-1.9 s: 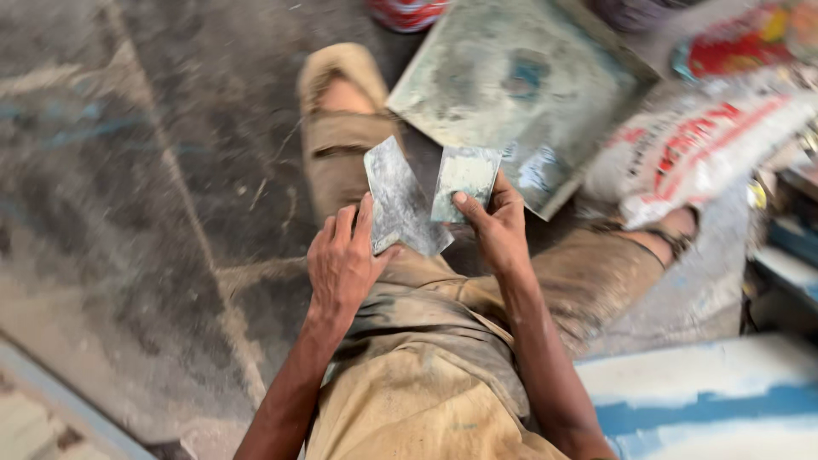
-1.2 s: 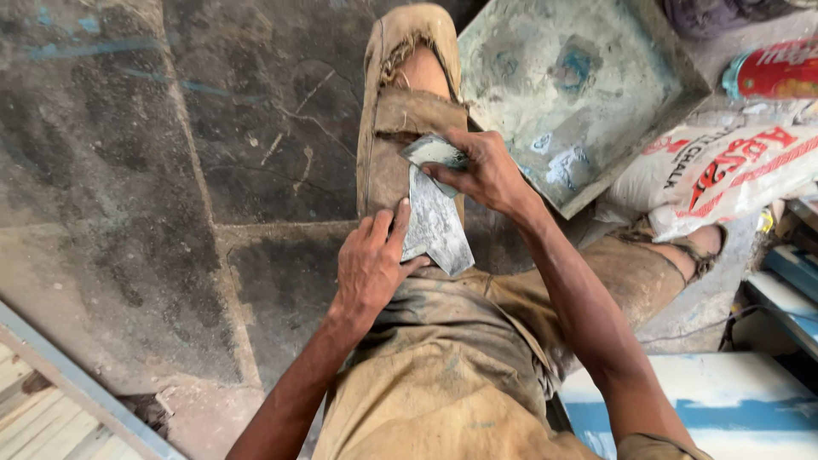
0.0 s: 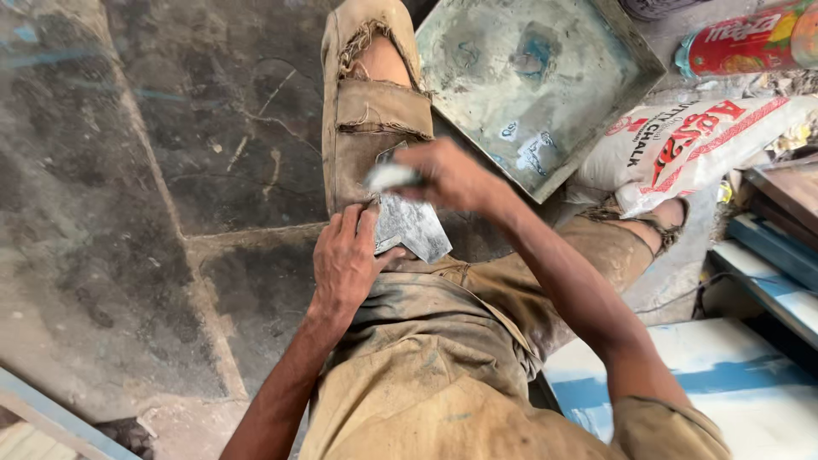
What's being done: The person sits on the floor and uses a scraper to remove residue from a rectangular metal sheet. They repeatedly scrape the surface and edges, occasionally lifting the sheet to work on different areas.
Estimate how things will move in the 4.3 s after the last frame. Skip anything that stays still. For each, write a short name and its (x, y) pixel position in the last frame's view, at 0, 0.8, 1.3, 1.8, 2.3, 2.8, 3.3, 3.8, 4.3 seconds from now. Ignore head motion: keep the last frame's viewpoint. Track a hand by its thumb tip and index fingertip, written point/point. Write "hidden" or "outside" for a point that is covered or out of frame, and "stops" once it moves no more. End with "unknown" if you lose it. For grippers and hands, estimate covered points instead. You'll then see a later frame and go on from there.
small rectangular scraper blade: (391, 176) (512, 147) (534, 146) (514, 170) (423, 147) (449, 168) (467, 114) (462, 102) (450, 126)
wide T-shaped metal scraper: (406, 224) (399, 126) (404, 115) (422, 121) (441, 109) (427, 113) (408, 131) (388, 119) (362, 127)
left hand: (402, 257)/(374, 209) (399, 167)/(415, 166) (419, 167)/(426, 157) (425, 173)/(428, 156) (426, 176)/(427, 139) (428, 177)/(428, 164) (424, 169)/(429, 152) (410, 166)/(408, 156) (381, 174)/(382, 157)
right hand: (397, 181)/(386, 164) (497, 159)/(514, 142) (518, 153)/(530, 135) (493, 163)/(500, 138) (428, 162)/(446, 128) (464, 162)/(484, 135) (475, 138)/(503, 95) (466, 132)/(483, 93) (469, 138)/(475, 107)

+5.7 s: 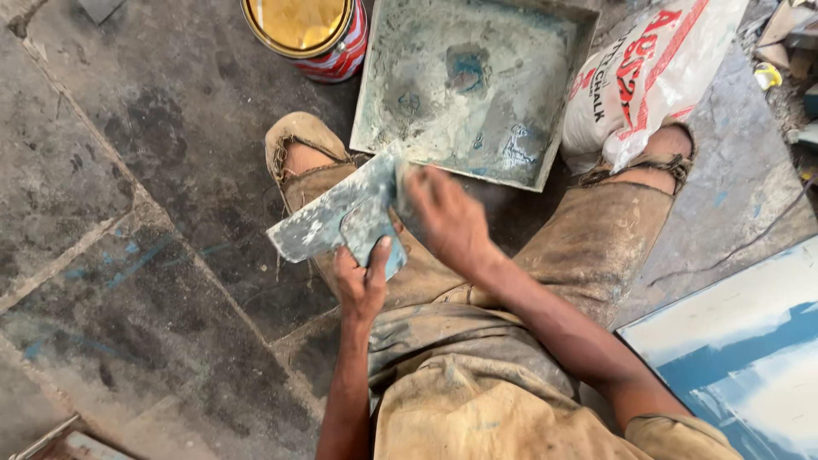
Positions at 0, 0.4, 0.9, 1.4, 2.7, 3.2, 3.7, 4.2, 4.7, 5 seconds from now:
small rectangular scraper blade: (404, 185) (430, 186) (453, 187) (458, 211) (442, 211) (457, 195) (445, 221) (455, 88) (445, 89) (339, 234)
wide T-shaped metal scraper: (348, 217) (365, 214) (186, 225) (284, 240) hidden (261, 237) stops
square paint-stained metal tray: (469, 79) (469, 79) (469, 79) (469, 79) (464, 104) (474, 82) (429, 85) (407, 111) (417, 110) (420, 119)
left hand: (385, 244)/(379, 232) (388, 245)/(385, 235) (221, 228)/(180, 234) (314, 245)/(263, 245) (399, 144)/(374, 107) (368, 120)/(361, 107) (326, 157)/(293, 102) (357, 154)/(321, 100) (379, 106)/(369, 55) (385, 109)/(379, 53)
right hand: (435, 200)/(420, 166) (453, 188)/(443, 165) (464, 196)/(459, 182) (476, 214)/(476, 207) (454, 215)/(456, 195) (464, 210)/(468, 185) (450, 228)/(441, 215) (455, 110)/(452, 99) (445, 90)/(449, 63) (340, 227)/(347, 180)

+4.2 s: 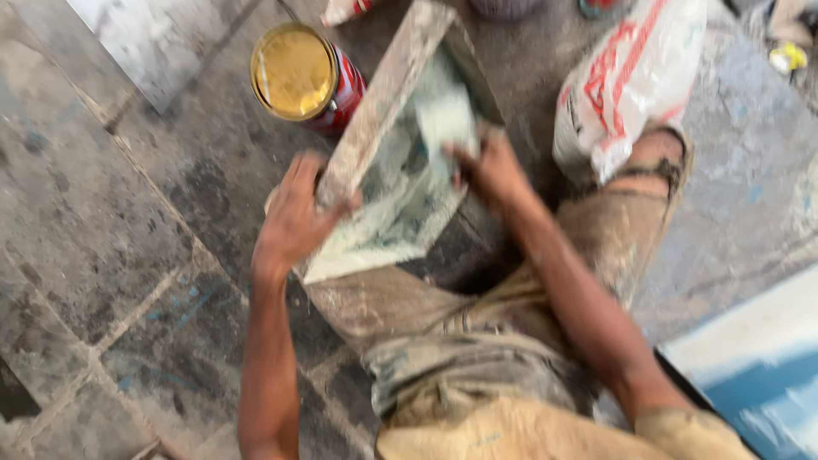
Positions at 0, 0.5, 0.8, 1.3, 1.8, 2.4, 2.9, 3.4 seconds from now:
small rectangular scraper blade: (447, 125) (430, 130) (353, 267) (369, 262) (496, 110) hidden hidden hidden
square paint-stained metal tray: (399, 153) (404, 152) (408, 159) (421, 151) (422, 146) (431, 147) (422, 150) (433, 145)
left hand: (361, 196)/(330, 155) (367, 154)/(362, 112) (373, 156)/(370, 109) (384, 147)/(388, 102) (396, 139)/(385, 94) (428, 163)/(386, 99) (421, 154)/(372, 101) (430, 145)/(375, 97)
right hand: (449, 145)/(448, 135) (427, 132)/(434, 106) (350, 261)/(359, 219) (382, 245)/(390, 206) (488, 105)/(490, 97) (528, 38)/(530, 28) (523, 102)/(517, 88) (529, 100)/(514, 92)

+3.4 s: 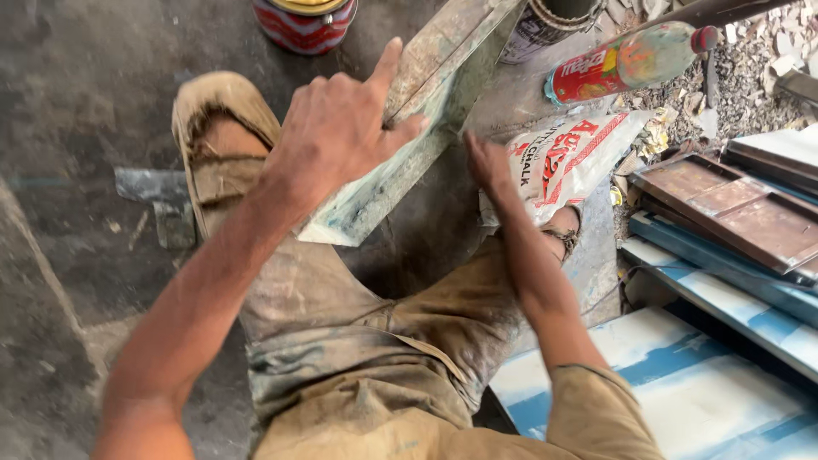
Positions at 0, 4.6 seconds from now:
right hand: (468, 131)/(460, 116) (442, 121)/(446, 115)

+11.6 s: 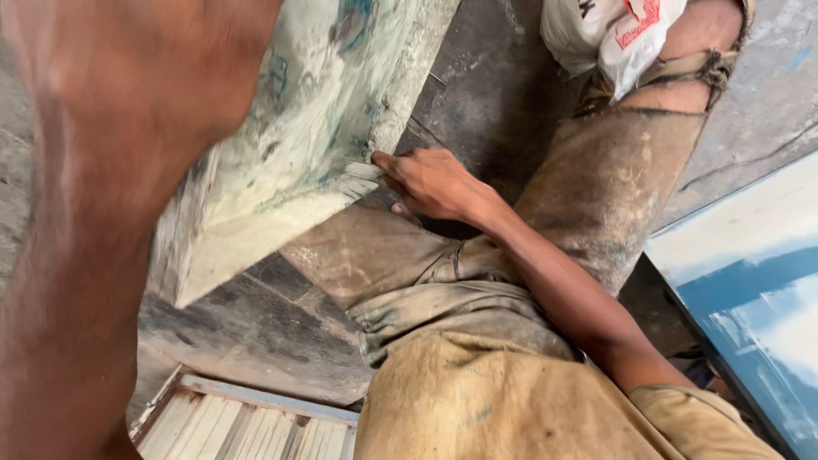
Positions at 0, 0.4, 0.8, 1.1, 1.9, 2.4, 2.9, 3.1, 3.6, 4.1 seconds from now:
small rectangular scraper blade: (362, 176) (354, 188) (368, 189) (363, 197) (362, 200) (348, 204) (363, 202) (351, 203) (376, 154) (351, 164)
square paint-stained metal tray: (313, 83) (308, 81) (296, 72) (288, 66) (277, 61) (260, 54) (261, 54) (261, 54) (267, 43) (280, 52)
right hand: (395, 202)/(389, 163) (394, 191)/(379, 178) (402, 200)/(389, 171) (396, 196)/(384, 183) (390, 200)/(373, 189) (386, 209)/(353, 195) (398, 203)/(366, 188) (388, 206)/(355, 194) (393, 164)/(375, 163) (352, 166)/(342, 159)

